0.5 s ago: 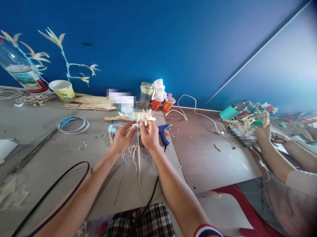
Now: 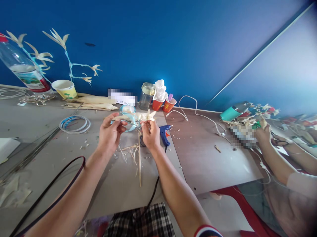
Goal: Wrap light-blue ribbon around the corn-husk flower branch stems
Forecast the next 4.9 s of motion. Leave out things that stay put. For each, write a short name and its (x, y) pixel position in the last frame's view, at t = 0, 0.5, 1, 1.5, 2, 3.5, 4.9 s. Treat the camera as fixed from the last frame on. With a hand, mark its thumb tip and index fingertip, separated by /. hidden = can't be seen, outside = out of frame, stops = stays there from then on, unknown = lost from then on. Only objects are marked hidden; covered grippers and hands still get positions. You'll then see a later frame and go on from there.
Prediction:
light-blue ribbon: (125, 118) (127, 118) (129, 125) (133, 124) (133, 125) (133, 123) (132, 125)
left hand: (123, 120)/(121, 115) (122, 122)/(123, 116) (128, 121)/(130, 118) (135, 128)/(134, 132) (134, 130)/(135, 128) (129, 132)/(133, 133) (135, 129)/(133, 126)

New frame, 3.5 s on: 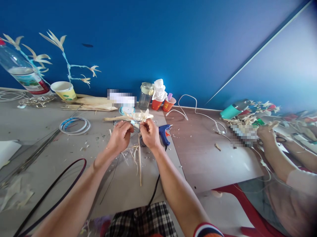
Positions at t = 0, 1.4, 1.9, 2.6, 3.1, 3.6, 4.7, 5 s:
corn-husk flower branch: (140, 120) (140, 122) (139, 123) (139, 122) (139, 122) (139, 124) (137, 126) (135, 126)
left hand: (129, 132)/(132, 134) (134, 129)/(133, 126) (134, 129)/(133, 126) (133, 128)/(132, 125) (133, 128)/(132, 125) (134, 129)/(132, 126) stops

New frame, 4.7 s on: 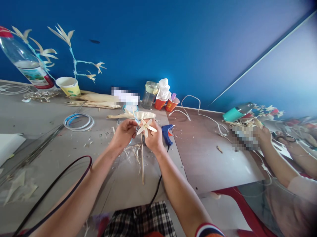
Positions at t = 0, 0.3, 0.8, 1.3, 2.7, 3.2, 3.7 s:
corn-husk flower branch: (141, 124) (140, 125) (140, 124) (139, 123) (138, 124) (139, 123) (135, 120)
left hand: (138, 129)/(137, 126) (138, 129)/(137, 127) (138, 129)/(137, 127) (136, 128)/(136, 126) (136, 130)/(138, 127) (145, 130)/(140, 127) (137, 124)/(133, 121)

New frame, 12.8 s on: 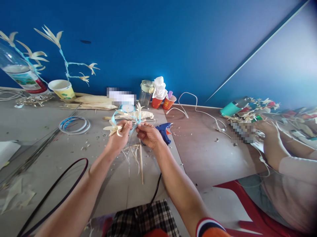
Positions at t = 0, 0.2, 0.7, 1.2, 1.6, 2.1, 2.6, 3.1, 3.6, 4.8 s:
light-blue ribbon: (114, 118) (114, 118) (113, 119) (114, 114) (107, 119) stops
left hand: (130, 121)/(130, 129) (132, 121)/(131, 130) (135, 123)/(139, 132) (130, 120)/(129, 124) (136, 126)/(136, 122) (134, 124)/(132, 123) (134, 123)/(132, 123) (132, 123)/(133, 126) stops

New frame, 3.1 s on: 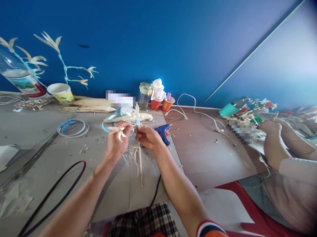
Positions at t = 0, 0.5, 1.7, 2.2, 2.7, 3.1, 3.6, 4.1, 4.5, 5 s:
right hand: (137, 127)/(139, 128) (136, 128)/(138, 129) (137, 128)/(139, 129) (137, 128)/(139, 129) (136, 127)/(138, 128) (136, 126)/(139, 128) (135, 127)/(138, 129) (134, 127)/(137, 130) (133, 129)/(135, 131) (132, 130)/(133, 131)

